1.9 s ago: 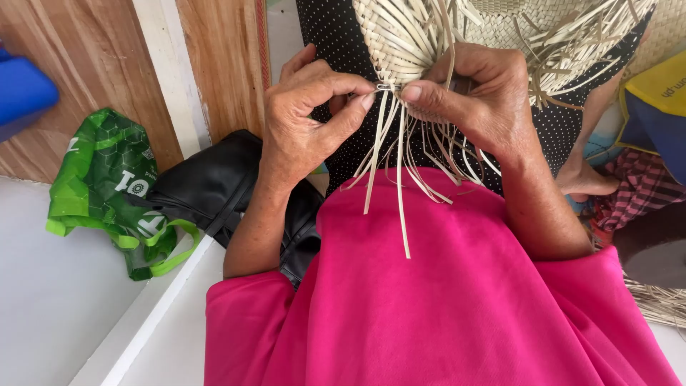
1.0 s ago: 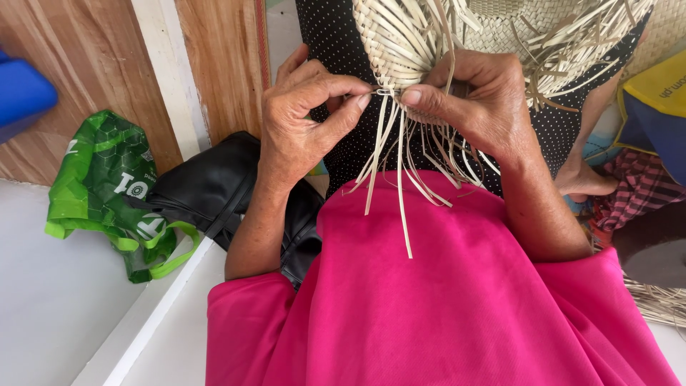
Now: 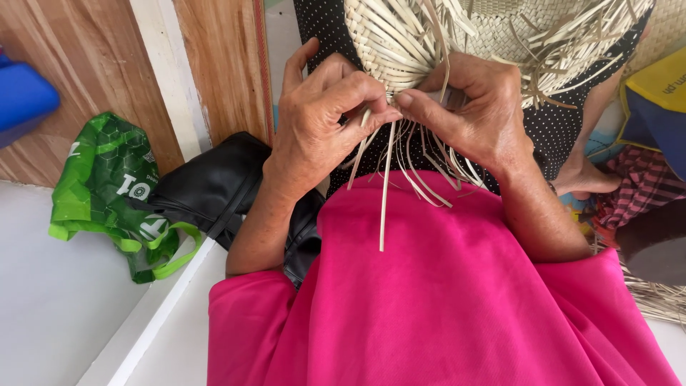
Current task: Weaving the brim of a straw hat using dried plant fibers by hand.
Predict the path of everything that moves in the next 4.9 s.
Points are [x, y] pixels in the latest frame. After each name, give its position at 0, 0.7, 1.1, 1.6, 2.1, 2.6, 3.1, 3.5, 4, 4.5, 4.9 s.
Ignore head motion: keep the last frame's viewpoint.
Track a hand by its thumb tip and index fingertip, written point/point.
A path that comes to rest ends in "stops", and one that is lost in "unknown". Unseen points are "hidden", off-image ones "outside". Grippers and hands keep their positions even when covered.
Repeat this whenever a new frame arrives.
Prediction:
woven straw hat: [488, 26] [477, 30] [471, 42] [475, 34] [476, 33] [475, 26] [487, 24] [486, 24] [490, 30] [486, 2] outside
small weaving tool with white-wrapped handle: [450, 99] [449, 102] [449, 99] [448, 96] [439, 94] [434, 95] [446, 89] [447, 88] [449, 90] [446, 101] [444, 108]
left hand: [397, 109]/[378, 102] [373, 96]/[371, 104] [356, 78]/[361, 82] [358, 81]/[346, 109] [376, 87]/[373, 106] [372, 81]/[386, 89] [360, 93]/[369, 92] [383, 178]/[383, 164] [373, 110]/[371, 94] [384, 98]/[386, 65] [400, 111]/[376, 106]
right hand: [406, 98]/[421, 100] [396, 102]/[458, 105] [500, 135]/[507, 133] [405, 93]/[438, 92] [396, 93]/[435, 99] [387, 88]/[421, 91] [399, 92]/[422, 95] [401, 92]/[432, 101] [405, 97]/[431, 100] [399, 100]/[417, 103] [413, 115]/[438, 109]

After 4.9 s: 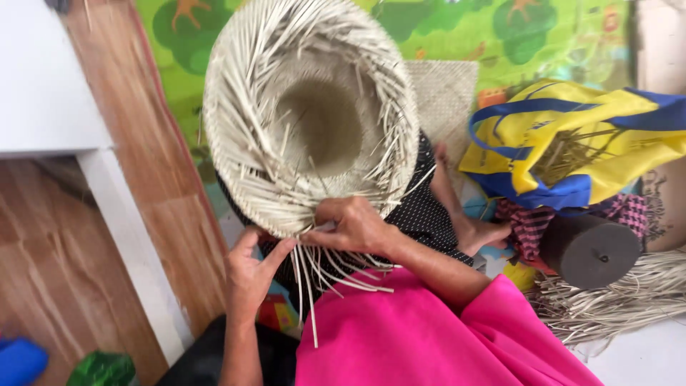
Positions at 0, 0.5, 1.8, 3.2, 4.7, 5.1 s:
woven straw hat: [313, 118] [329, 126] [308, 167] [312, 110] [320, 104] [296, 112]
small weaving tool with white-wrapped handle: [324, 227] hidden [324, 213] hidden [307, 142] [290, 115]
left hand: [294, 241]/[280, 243] [296, 247]/[298, 230] [277, 237]/[275, 229] [276, 214]/[270, 228] [262, 212]/[264, 205] [253, 222]/[250, 205]
right hand: [306, 239]/[322, 229] [316, 238]/[337, 222] [303, 220]/[319, 213] [348, 167]/[346, 170] [306, 128]/[300, 91] [298, 129]/[291, 119]

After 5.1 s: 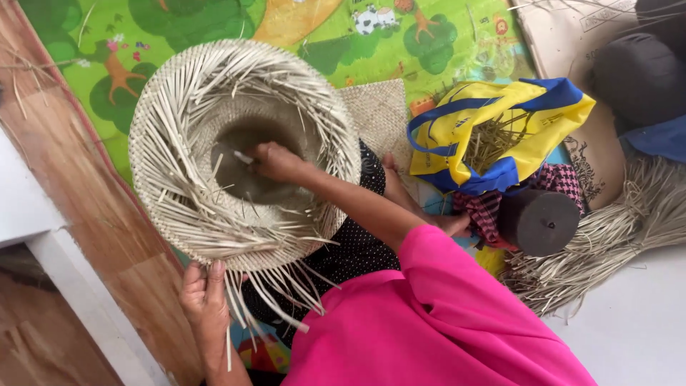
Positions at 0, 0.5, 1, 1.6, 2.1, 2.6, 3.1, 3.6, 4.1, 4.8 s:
woven straw hat: [244, 155] [243, 206] [252, 211] [258, 210] [256, 211] [259, 212] [256, 214] [234, 169] [245, 145] [206, 135]
small weaving tool with white-wrapped handle: [244, 159] [250, 199] [256, 252] [252, 249] [254, 249] hidden hidden hidden hidden [236, 176]
left hand: [219, 265]/[214, 249] [196, 275]/[193, 260] [203, 276]/[201, 270] [200, 268]/[206, 267] [204, 269]/[206, 280] [207, 267]/[215, 267] [204, 270]/[209, 289] [215, 274]/[218, 266] [220, 258]/[226, 255] [184, 193]/[180, 189]
right hand: [254, 170]/[246, 163] [286, 200]/[294, 213] [232, 258]/[254, 255] [228, 258]/[244, 252] [230, 257]/[254, 252] [233, 257]/[248, 255] [224, 264]/[244, 259] [232, 259]/[252, 241] [234, 242]/[248, 244] [369, 57]/[374, 36]

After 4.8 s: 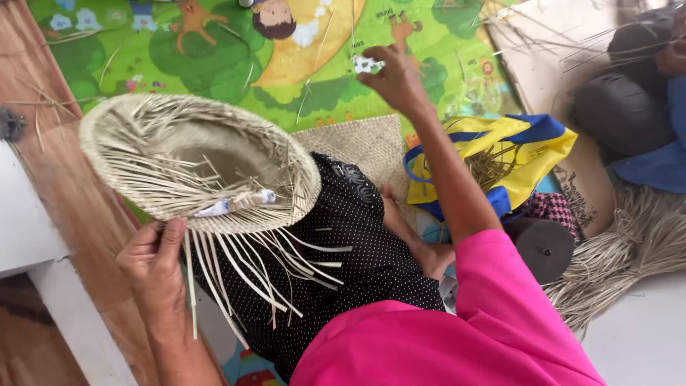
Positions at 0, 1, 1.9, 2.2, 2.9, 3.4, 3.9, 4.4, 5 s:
woven straw hat: [202, 163] [193, 209] [113, 247] [121, 247] [227, 122] [228, 161] [249, 207] [245, 184] [241, 239]
small weaving tool with white-wrapped handle: [234, 203] [166, 281] [145, 235] [118, 224] [279, 166] [191, 289] [198, 293] [216, 289] [239, 283]
left hand: [181, 224]/[177, 220] [83, 286]/[94, 271] [85, 282]/[81, 281] [50, 283]/[46, 284] [210, 175]/[211, 165] [104, 271]/[113, 236] [136, 291]/[137, 279] [225, 293]/[223, 289] [199, 317]/[198, 310]
right hand: [360, 76]/[365, 56] [291, 148]/[291, 136] unknown

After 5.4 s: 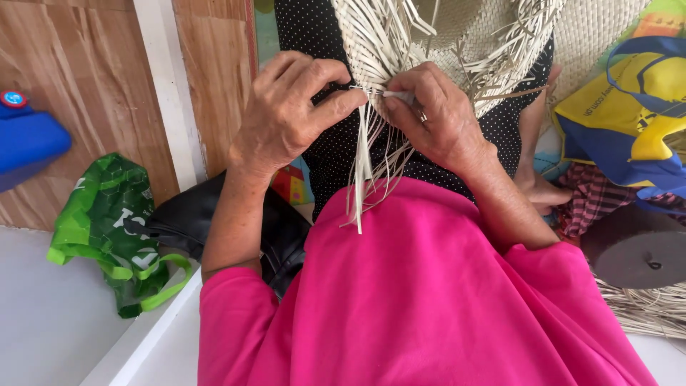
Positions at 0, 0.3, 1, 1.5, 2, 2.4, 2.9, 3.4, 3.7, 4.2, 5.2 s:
woven straw hat: [448, 34] [453, 28] [455, 29] [456, 26] [446, 32] [448, 34] [450, 34] [452, 35] [452, 34] [446, 31] [458, 14]
small weaving tool with white-wrapped handle: [400, 96] [410, 96] hidden hidden [412, 102] [408, 96] [396, 95] [416, 105] [426, 102] [460, 146] hidden
left hand: [348, 84]/[357, 89] [368, 121]/[367, 115] [357, 102]/[355, 92] [365, 107]/[357, 85] [365, 106]/[343, 96] [361, 102]/[346, 90] [371, 106]/[374, 91] [368, 111]/[362, 105] [364, 101]/[360, 103] [348, 90]/[346, 90] [356, 90]/[362, 111]
right hand: [387, 100]/[394, 88] [393, 99]/[404, 92] [390, 97]/[407, 97] [386, 104]/[401, 99] [380, 102]/[410, 99] [387, 103]/[404, 89] [391, 100]/[405, 85] [382, 105]/[420, 103] [378, 105]/[437, 98] [456, 141]/[486, 133] [388, 101]/[412, 112]

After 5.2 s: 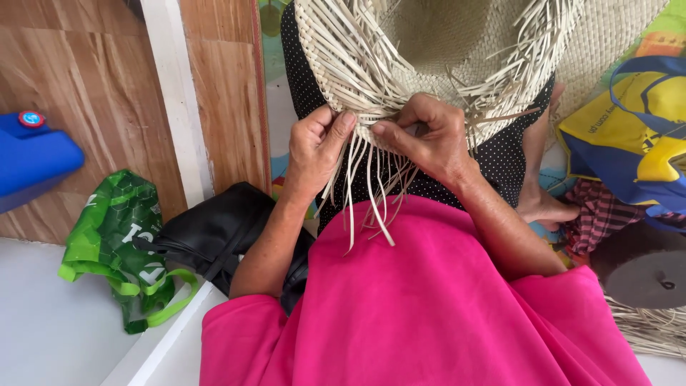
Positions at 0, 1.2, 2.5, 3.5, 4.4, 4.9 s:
woven straw hat: [437, 48] [448, 44] [443, 47] [437, 24] [422, 74] [427, 76]
left hand: [348, 117]/[355, 135] [336, 126]/[344, 123] [355, 133]/[354, 125] [359, 142]/[339, 131] [350, 136]/[347, 131] [357, 137]/[355, 134]
right hand: [379, 125]/[403, 134] [379, 129]/[400, 129] [382, 127]/[403, 125] [381, 133]/[412, 136] [397, 137]/[423, 137] [383, 131]/[417, 138]

